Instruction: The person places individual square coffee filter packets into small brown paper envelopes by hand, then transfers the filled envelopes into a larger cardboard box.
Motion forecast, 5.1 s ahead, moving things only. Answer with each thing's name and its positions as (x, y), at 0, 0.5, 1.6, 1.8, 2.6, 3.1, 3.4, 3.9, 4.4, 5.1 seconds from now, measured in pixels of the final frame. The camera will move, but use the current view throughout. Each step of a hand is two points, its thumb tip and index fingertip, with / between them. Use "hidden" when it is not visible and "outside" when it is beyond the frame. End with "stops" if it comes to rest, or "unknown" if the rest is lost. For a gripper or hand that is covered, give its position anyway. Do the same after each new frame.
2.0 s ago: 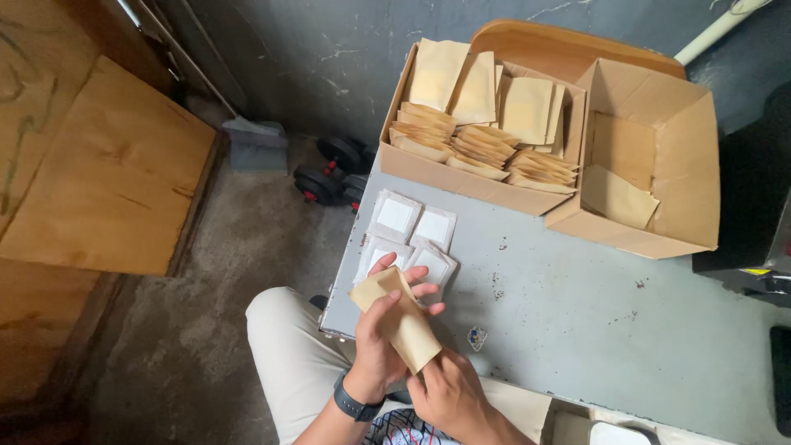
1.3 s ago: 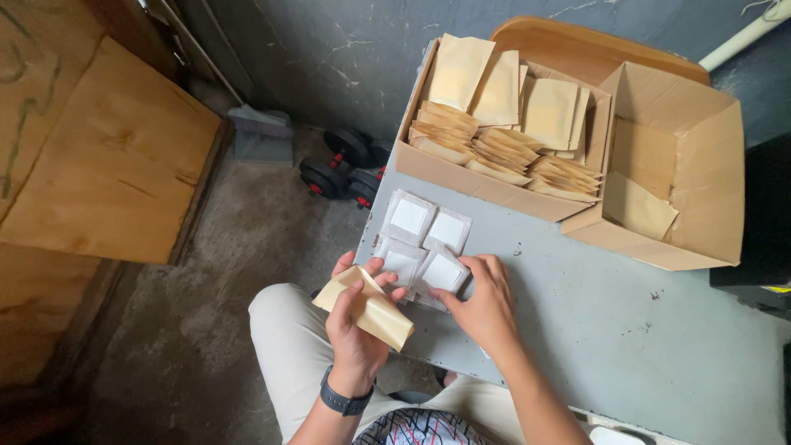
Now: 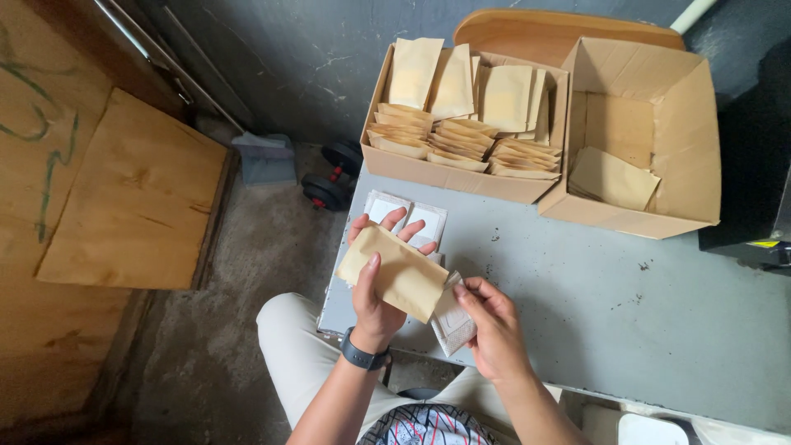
brown paper envelope: (393, 272) (403, 275) (407, 277) (407, 276) (431, 261) (400, 272) (408, 278) (399, 272) (405, 276) (406, 277)
white coffee filter packet: (452, 316) (453, 329) (455, 329) (459, 322) (493, 300) (443, 329) (445, 325) (445, 319) (446, 321) (435, 322)
left hand: (377, 258)/(369, 220) (397, 264)/(386, 224) (407, 271)/(388, 232) (405, 267)/(385, 230) (422, 272)/(374, 227) (396, 249)/(380, 226) (401, 257)/(395, 230) (385, 252)/(378, 235) (397, 259)/(386, 234) (403, 261)/(385, 232)
right hand: (459, 290)/(459, 294) (455, 296)/(458, 300) (452, 295)/(459, 291) (465, 296)/(464, 289) (472, 299)/(468, 286) (449, 321)/(442, 303) (477, 322)/(450, 313) (470, 324)/(456, 317) (465, 310)/(449, 304) (451, 324)/(441, 305)

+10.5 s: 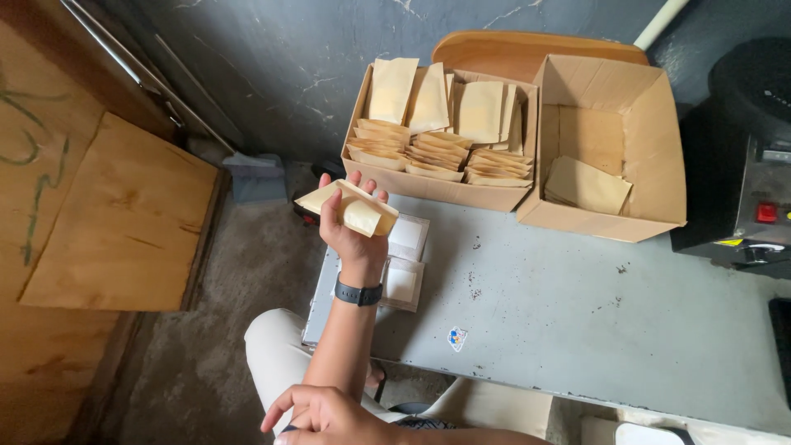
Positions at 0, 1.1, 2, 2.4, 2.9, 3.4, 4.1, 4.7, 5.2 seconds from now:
brown paper envelope: (350, 208) (411, 277) (486, 221) (482, 233) (478, 249) (486, 239) (534, 146) (482, 101) (482, 101)
left hand: (338, 193)/(329, 178) (391, 250)/(395, 248) (488, 237)/(482, 230) (487, 236)/(489, 221) (483, 236)/(484, 231) (485, 231)/(470, 242) (474, 222)/(466, 243) (474, 216)/(470, 236) (485, 230)/(478, 246)
right hand: (279, 436)/(269, 429) (441, 292)/(430, 277) (500, 223)/(504, 213) (500, 232)/(492, 231) (492, 240)/(480, 243) (506, 237)/(500, 259) (549, 153)/(543, 180) (507, 113)/(520, 105) (582, 199)/(580, 175)

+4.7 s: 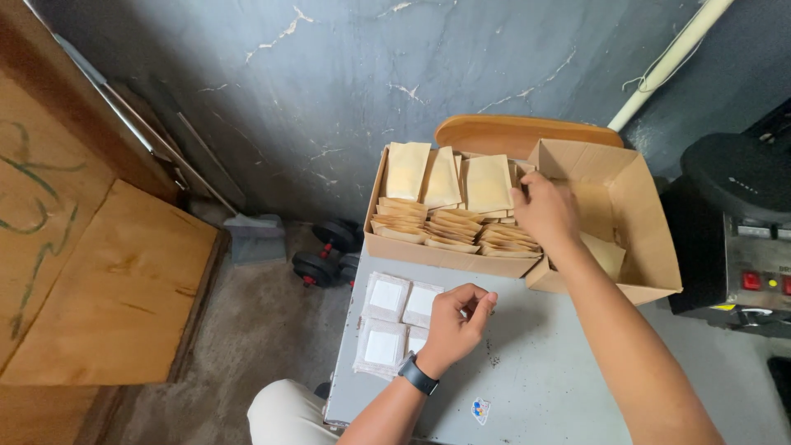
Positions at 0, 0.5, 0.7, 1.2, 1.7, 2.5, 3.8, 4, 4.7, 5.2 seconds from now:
brown paper envelope: (603, 256) (603, 256) (577, 246) (593, 238) (642, 225) (508, 300) (469, 332) (469, 338) (451, 344) (457, 339)
left hand: (494, 291)/(490, 310) (505, 305)/(499, 320) (505, 303)/(500, 318) (506, 306)/(499, 320) (506, 295)/(506, 308) (439, 309)/(429, 311) (457, 347)/(451, 351) (456, 348)/(448, 356) (455, 360)/(450, 370) (454, 361)/(450, 372)
right hand: (510, 191)/(520, 184) (583, 267)/(577, 244) (585, 271)/(580, 245) (593, 260)/(590, 265) (642, 246)/(644, 231) (490, 311)/(488, 306) (461, 357)/(456, 353) (460, 362)/(459, 360) (460, 362)/(458, 355) (464, 364)/(464, 362)

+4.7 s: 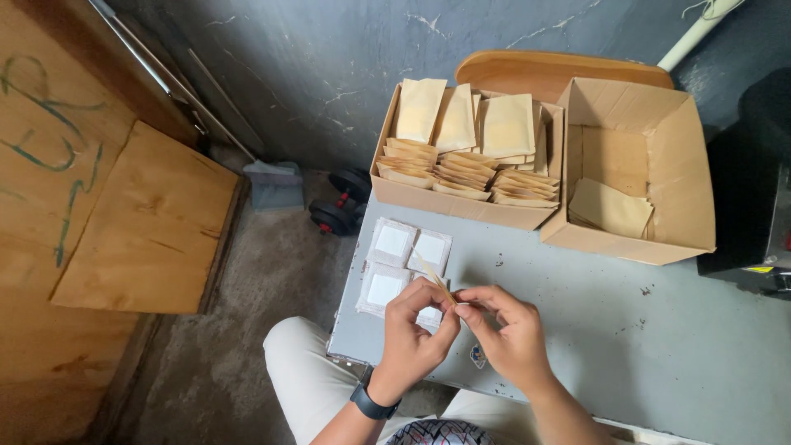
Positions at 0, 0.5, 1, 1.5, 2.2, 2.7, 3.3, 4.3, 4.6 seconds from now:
brown paper envelope: (436, 282) (440, 275) (432, 278) (428, 285) (386, 315) (385, 317) (339, 308) (363, 267) (396, 231)
white coffee filter packet: (429, 318) (429, 318) (429, 318) (429, 318) (429, 318) (429, 318) (411, 293) (457, 267) (473, 266)
left hand: (454, 305)/(449, 315) (453, 306)/(449, 317) (453, 306)/(451, 316) (427, 309)/(413, 294) (378, 300)/(366, 272) (382, 304)/(368, 270) (332, 290)/(307, 273) (349, 248)/(323, 233) (383, 212)/(359, 194)
right hand: (461, 309)/(460, 302) (464, 310)/(464, 308) (462, 307)/(461, 304) (454, 322)/(439, 320) (413, 369)/(423, 382) (404, 362)/(399, 348) (390, 297)/(394, 260) (455, 267)/(459, 237) (473, 258)/(471, 239)

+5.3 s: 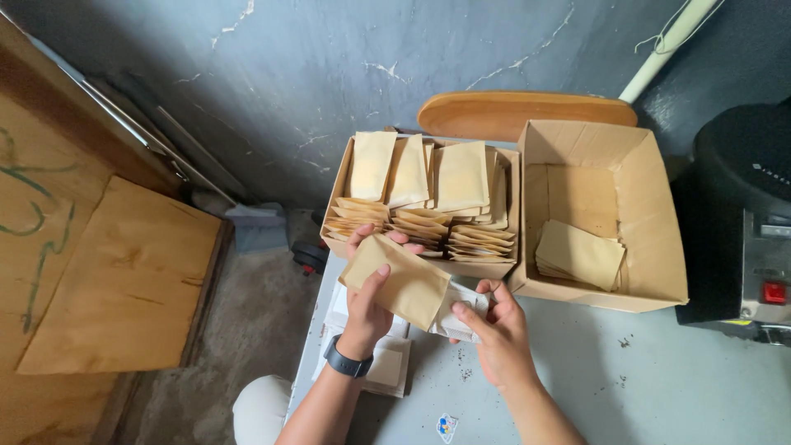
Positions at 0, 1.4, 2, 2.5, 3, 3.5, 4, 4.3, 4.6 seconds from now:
brown paper envelope: (395, 281) (393, 286) (391, 285) (391, 289) (395, 296) (397, 298) (396, 303) stops
white coffee filter packet: (460, 311) (464, 309) (459, 314) (450, 325) (453, 339) (454, 340) (455, 343) (456, 347) (462, 342)
left hand: (386, 268)/(373, 230) (381, 275)/(363, 236) (379, 273)/(362, 234) (386, 279)/(366, 236) (395, 286)/(367, 239) (398, 288)/(371, 242) (407, 299)/(373, 250) (412, 303)/(380, 253) (410, 301)/(381, 252)
right hand: (458, 306)/(477, 294) (463, 301)/(482, 287) (459, 302)/(484, 309) (447, 307)/(454, 293) (456, 304)/(457, 305) (452, 308)/(454, 309) (450, 309)/(453, 313) (446, 313)/(451, 316) (462, 314)/(461, 310)

